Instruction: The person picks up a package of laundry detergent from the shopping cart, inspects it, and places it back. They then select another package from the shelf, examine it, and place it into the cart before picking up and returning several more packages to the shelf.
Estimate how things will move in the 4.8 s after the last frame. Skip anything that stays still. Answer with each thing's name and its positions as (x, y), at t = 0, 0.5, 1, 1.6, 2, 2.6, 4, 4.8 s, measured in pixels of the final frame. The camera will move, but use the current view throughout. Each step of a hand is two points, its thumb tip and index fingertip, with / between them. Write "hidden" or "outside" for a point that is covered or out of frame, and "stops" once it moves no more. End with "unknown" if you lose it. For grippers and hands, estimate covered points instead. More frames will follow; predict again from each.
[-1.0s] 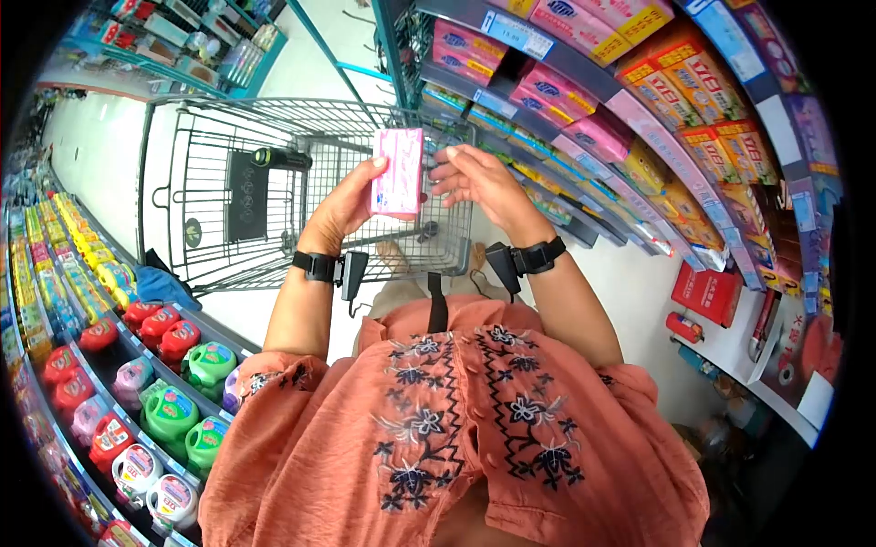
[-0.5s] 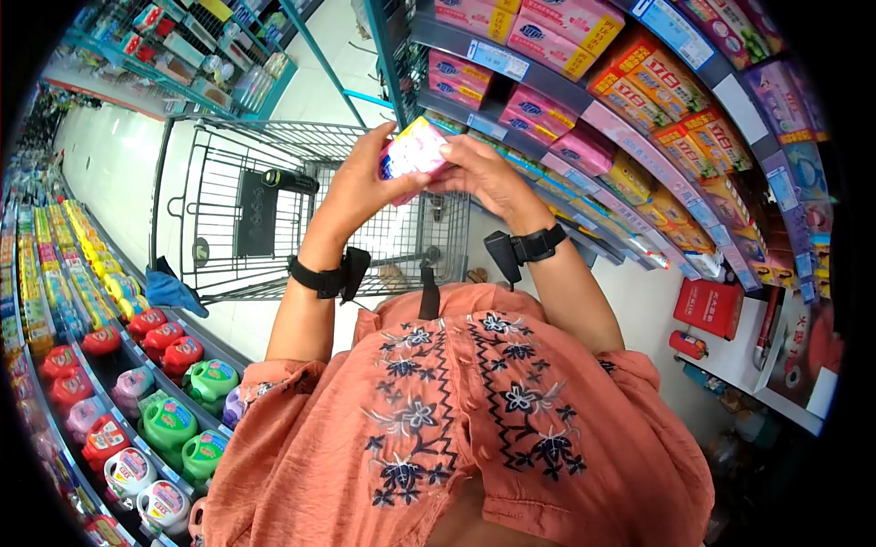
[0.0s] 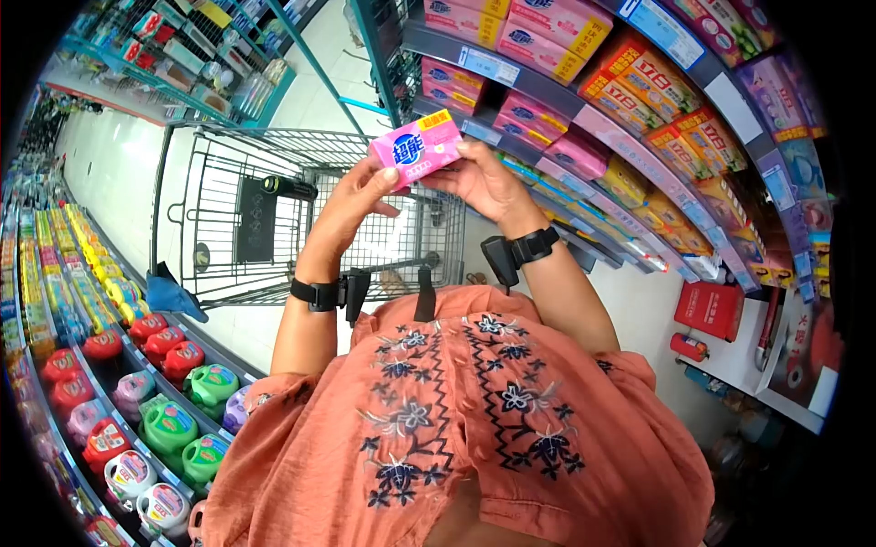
pink laundry soap package: (418, 148) (414, 158) (407, 168) (404, 162) (424, 126) (449, 89) (456, 85) (455, 83)
left hand: (394, 171)/(397, 157) (393, 196)/(381, 142) (382, 198)/(370, 136) (385, 187)/(368, 136) (405, 140)/(409, 116) (433, 79)/(425, 71) (440, 56)/(443, 64) (435, 49)/(441, 63)
right hand: (462, 142)/(432, 136) (448, 177)/(438, 132) (446, 181)/(437, 132) (441, 177)/(440, 138) (454, 138)/(457, 121) (466, 106)/(464, 106) (466, 96)/(483, 87) (463, 98)/(475, 86)

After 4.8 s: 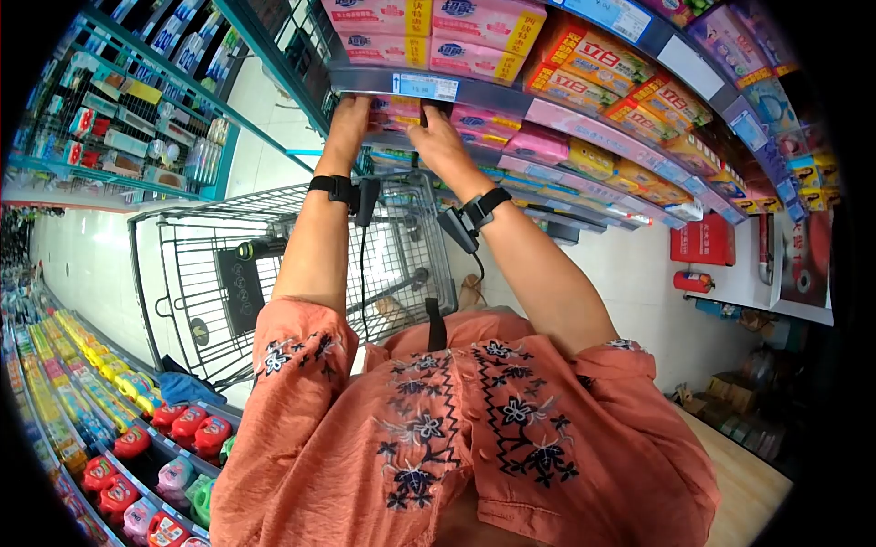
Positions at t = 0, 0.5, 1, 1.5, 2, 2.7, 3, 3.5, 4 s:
left hand: (366, 80)/(376, 91) (371, 89)/(361, 92) (342, 82)/(365, 81) (362, 81)/(376, 81) (382, 86)/(396, 85) (359, 105)/(371, 99) (379, 152)/(385, 148) (351, 207)/(351, 198) (438, 303)/(419, 294)
right hand: (408, 122)/(416, 105) (414, 141)/(427, 110) (467, 198)/(473, 170) (497, 212)/(503, 192) (487, 208)/(494, 190) (510, 169)/(516, 150) (507, 162)/(511, 142) (513, 161)/(513, 141) (536, 232)/(526, 230)

